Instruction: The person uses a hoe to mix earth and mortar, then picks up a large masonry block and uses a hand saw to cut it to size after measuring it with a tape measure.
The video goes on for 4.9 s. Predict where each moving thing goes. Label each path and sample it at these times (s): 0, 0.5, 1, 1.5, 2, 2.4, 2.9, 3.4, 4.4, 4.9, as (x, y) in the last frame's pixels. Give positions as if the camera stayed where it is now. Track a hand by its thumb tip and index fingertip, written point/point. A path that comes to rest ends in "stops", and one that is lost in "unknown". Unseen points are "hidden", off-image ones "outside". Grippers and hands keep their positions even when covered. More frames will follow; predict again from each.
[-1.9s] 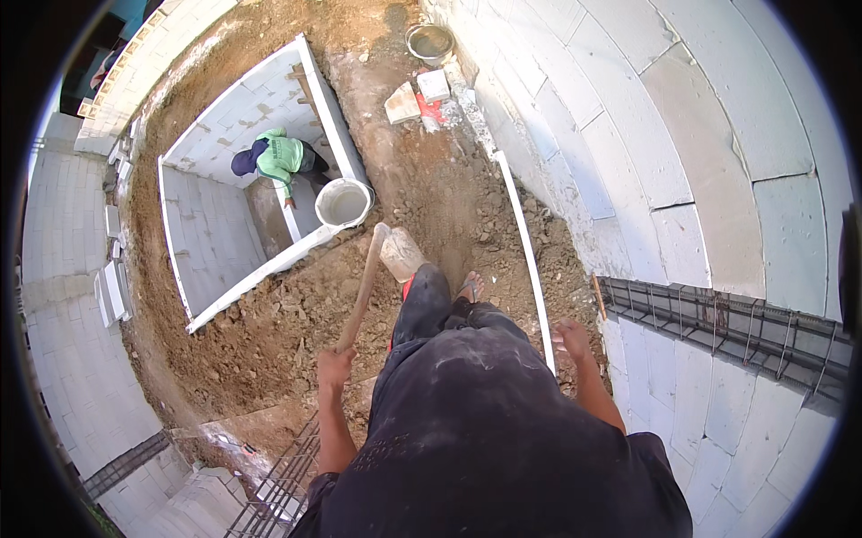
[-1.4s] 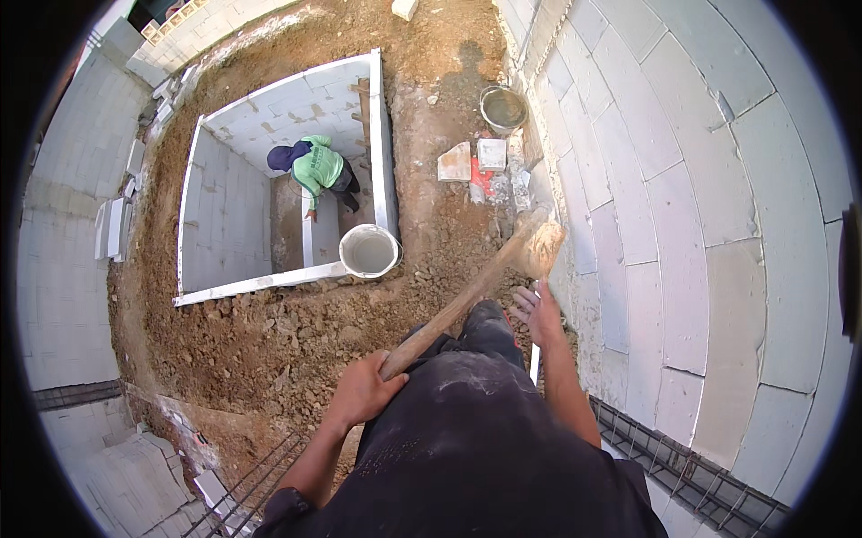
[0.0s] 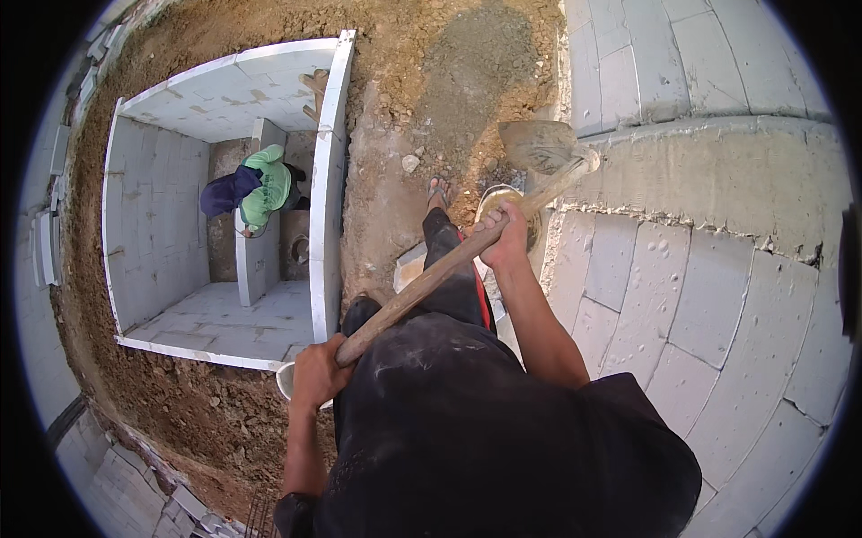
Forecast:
wooden-handled hoe: (485, 238) (490, 79) (459, 113) (452, 111) (441, 116) (429, 111) (451, 130) (454, 131) (459, 128) (463, 119)
left hand: (361, 363)/(348, 351) (436, 168)/(423, 170) (427, 210)/(418, 214) (420, 203)/(411, 205) (411, 197)/(402, 199) (403, 217)/(394, 220) (406, 241)/(396, 242) (433, 259)/(428, 262) (455, 259)/(451, 262) (452, 244)/(448, 247)
right hand: (506, 197)/(507, 208) (505, 47)/(505, 51) (457, 90)/(458, 93) (453, 92)/(453, 95) (445, 93)/(445, 97) (427, 95)/(428, 100) (447, 115)/(446, 120) (438, 123)/(439, 127) (441, 128)/(443, 130) (445, 117)/(448, 120)

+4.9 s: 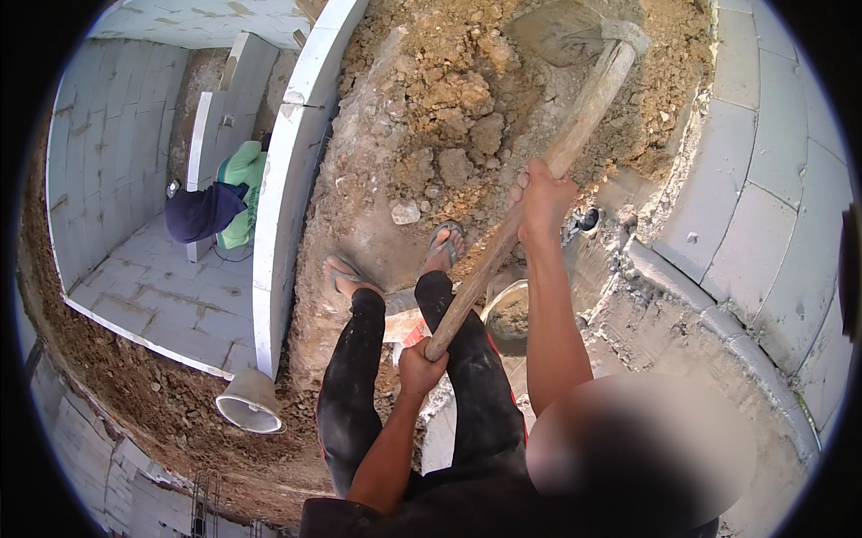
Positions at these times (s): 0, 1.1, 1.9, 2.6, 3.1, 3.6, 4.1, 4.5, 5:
wooden-handled hoe: (541, 178) (503, 206) (497, 231) (463, 254) (504, 228) (540, 202) (623, 242) (639, 322) (616, 281)
left hand: (446, 356)/(439, 353) (445, 394)/(438, 394) (443, 421)/(436, 420) (445, 434)/(437, 435) (448, 407)/(439, 408) (437, 388)/(429, 387) (538, 431)/(518, 423) (414, 408)/(392, 376) (379, 372)/(357, 358)
right hand: (517, 169)/(519, 177) (473, 221)/(476, 229) (469, 257)/(473, 265) (453, 273)/(457, 275) (483, 238)/(486, 244) (502, 212)/(503, 222) (603, 197)/(605, 201) (616, 290)/(619, 293) (611, 310)/(624, 292)

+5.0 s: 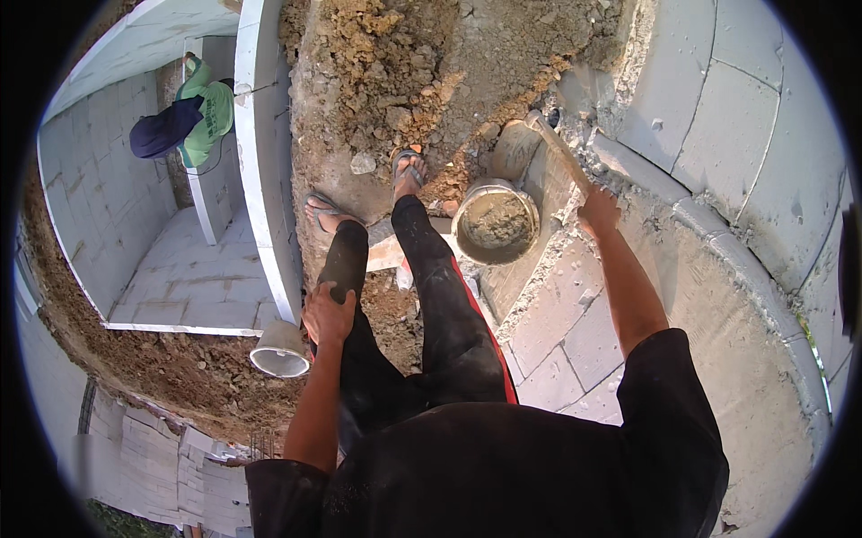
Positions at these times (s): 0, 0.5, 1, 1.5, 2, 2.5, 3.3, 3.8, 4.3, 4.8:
wooden-handled hoe: (574, 175) (572, 213) (572, 213) (572, 213) hidden hidden hidden hidden hidden hidden
left hand: (350, 295)/(331, 286) (357, 296)/(338, 282) (319, 330)/(326, 321) (349, 352)/(346, 341) (296, 344)/(302, 330) (295, 338)/(303, 325) (403, 330)/(403, 318) (457, 352)/(459, 340) (444, 358)/(446, 350) (399, 392)/(402, 382)
right hand: (581, 207)/(594, 187) (506, 252)/(515, 224) (598, 288)/(602, 272) (454, 282)/(463, 230) (570, 220)/(572, 211) (513, 209)/(512, 209) (316, 114)/(321, 101) (426, 157)/(424, 145) (294, 277)/(296, 256) (335, 436)/(322, 424)

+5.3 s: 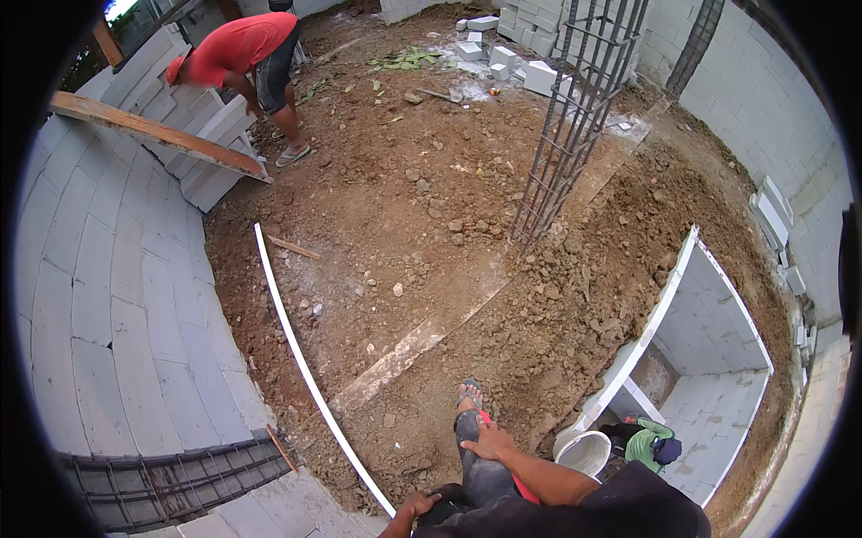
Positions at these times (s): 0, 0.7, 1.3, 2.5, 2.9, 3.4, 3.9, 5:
left hand: (440, 497)/(433, 497) (329, 311)/(341, 332) (371, 145)/(369, 156) (571, 47)/(567, 53) (601, 32)/(595, 34) outside outside outside
right hand: (461, 446)/(482, 418) (512, 334)/(518, 345) (477, 203)/(482, 215) (619, 126)/(615, 129) (686, 89)/(685, 95) (699, 24)/(699, 27) outside outside

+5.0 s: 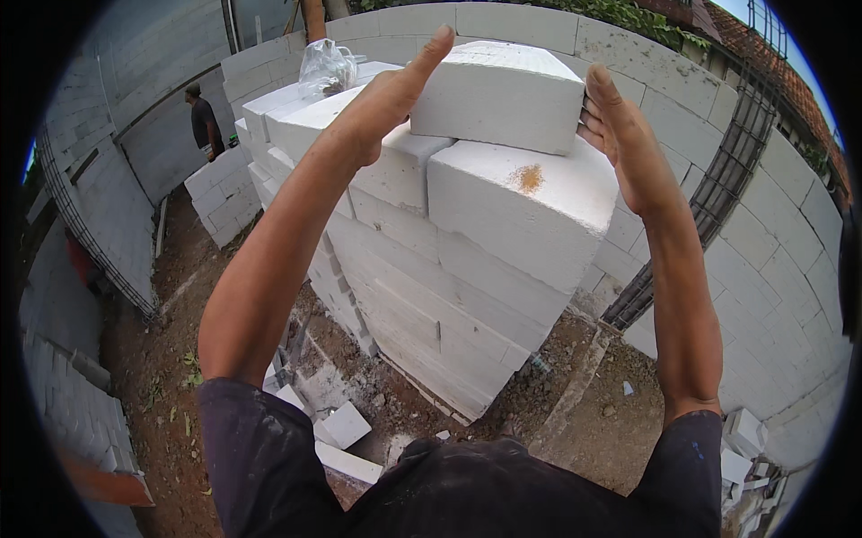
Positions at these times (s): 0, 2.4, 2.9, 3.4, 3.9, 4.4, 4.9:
large white masonry block: (498, 94) (308, 399) outside outside outside outside outside
left hand: (431, 45)/(409, 74) (268, 495)/(284, 480) outside (337, 513)/(344, 520) (370, 501)/(373, 507) (365, 500)/(371, 507) (371, 508)/(375, 506)
right hand: (590, 79)/(568, 87) (322, 398)/(322, 369) (490, 533)/(494, 523) outside outside (461, 524)/(476, 524) (435, 518)/(442, 518)

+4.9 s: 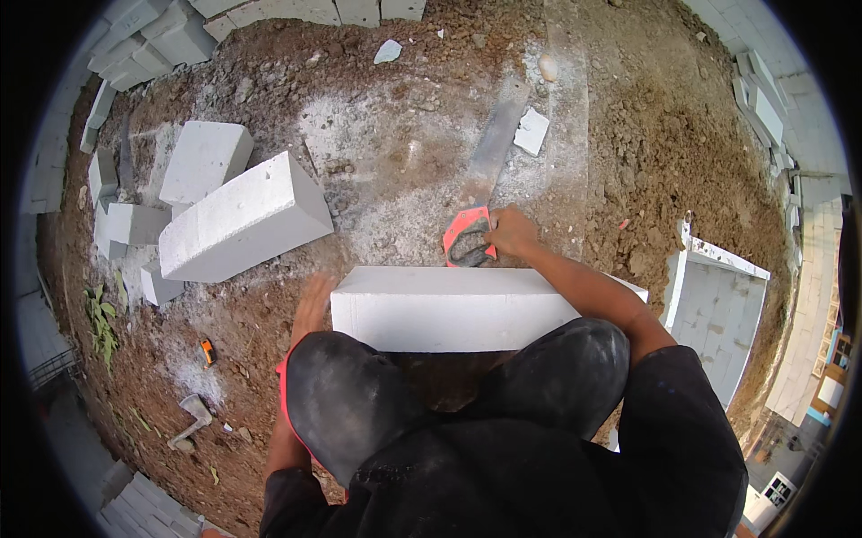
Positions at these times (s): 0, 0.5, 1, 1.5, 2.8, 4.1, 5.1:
large white masonry block: (478, 307) (475, 309) (485, 264) (485, 207) (481, 216) stops
hand saw with red handle: (488, 172) (483, 156) (622, 84) (679, 209) (438, 62) stops
orange tape measure: (206, 352) (206, 352) (206, 352) (206, 352) (219, 354) (505, 169) (338, 160)
left hand: (344, 288)/(355, 280) (376, 323)/(360, 285) (374, 298)/(350, 231) (399, 170)/(382, 174) (228, 355)/(211, 343) (498, 174)/(470, 133) (348, 160)/(340, 152)
right hand: (486, 238)/(496, 231) (480, 233)/(484, 222) (633, 147)/(638, 140) (661, 269)/(667, 268) (569, 242)/(562, 234) (509, 154)/(509, 153) (593, 188)/(593, 186)

